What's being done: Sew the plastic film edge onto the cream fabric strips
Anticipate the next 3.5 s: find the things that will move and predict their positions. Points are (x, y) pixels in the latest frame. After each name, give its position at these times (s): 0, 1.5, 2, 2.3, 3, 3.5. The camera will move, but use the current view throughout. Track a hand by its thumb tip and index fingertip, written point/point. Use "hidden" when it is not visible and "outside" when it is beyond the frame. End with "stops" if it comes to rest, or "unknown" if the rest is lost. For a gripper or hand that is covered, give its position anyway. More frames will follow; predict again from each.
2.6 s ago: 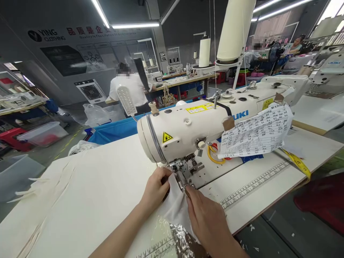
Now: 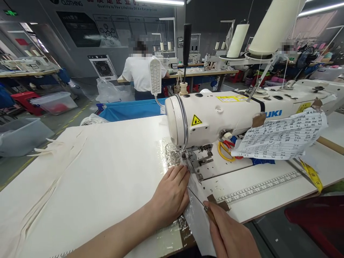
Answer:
translucent white fabric piece: (198, 214) (191, 197) (191, 186) (191, 184) (178, 161) (171, 152)
wooden-handled awl: (208, 211) (208, 204) (224, 200) (224, 200) (224, 199) (209, 199)
left hand: (188, 189)/(194, 173) (187, 184)/(190, 170) (189, 186)/(191, 172) (189, 188)/(191, 173) (190, 187)/(192, 171) (187, 178)/(188, 167)
right hand: (215, 220)/(203, 203) (206, 209)/(199, 196) (216, 198)/(212, 194) (216, 198)/(211, 194) (215, 199)/(211, 193) (205, 199)/(200, 190)

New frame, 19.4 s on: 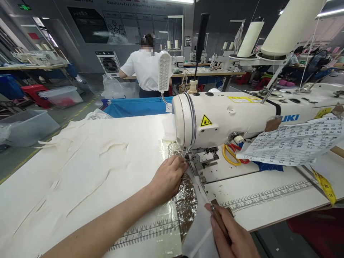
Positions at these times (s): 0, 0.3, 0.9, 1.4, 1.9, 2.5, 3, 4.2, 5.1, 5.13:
translucent white fabric piece: (200, 214) (198, 213) (191, 207) (180, 197) (188, 196) (187, 193) (188, 191) (187, 187) stops
wooden-handled awl: (216, 214) (212, 203) (202, 193) (173, 230) (199, 184) stops
left hand: (180, 169)/(190, 165) (184, 174)/(192, 173) (182, 172)/(188, 165) (185, 166)/(186, 169) (185, 161)/(185, 166) (184, 161)/(184, 166) (183, 160)/(185, 165) (183, 161)/(185, 165) (179, 163)/(183, 165) (179, 163)/(182, 164)
right hand: (211, 216)/(205, 202) (208, 208)/(202, 195) (204, 198)/(197, 188) (185, 233)/(170, 215) (205, 189)/(198, 180) (203, 187)/(197, 177) stops

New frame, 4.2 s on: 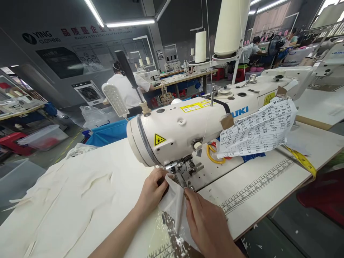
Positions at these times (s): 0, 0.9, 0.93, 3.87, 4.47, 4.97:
translucent white fabric piece: (175, 204) (175, 202) (175, 203) (190, 231) (184, 220) (178, 215)
wooden-handled awl: (185, 194) (186, 194) (186, 195) hidden (196, 225) (193, 215)
left hand: (168, 176)/(171, 179) (165, 179)/(169, 180) (165, 179)/(169, 179) (177, 202)/(179, 182) (175, 201)/(179, 182) (166, 188)/(172, 176)

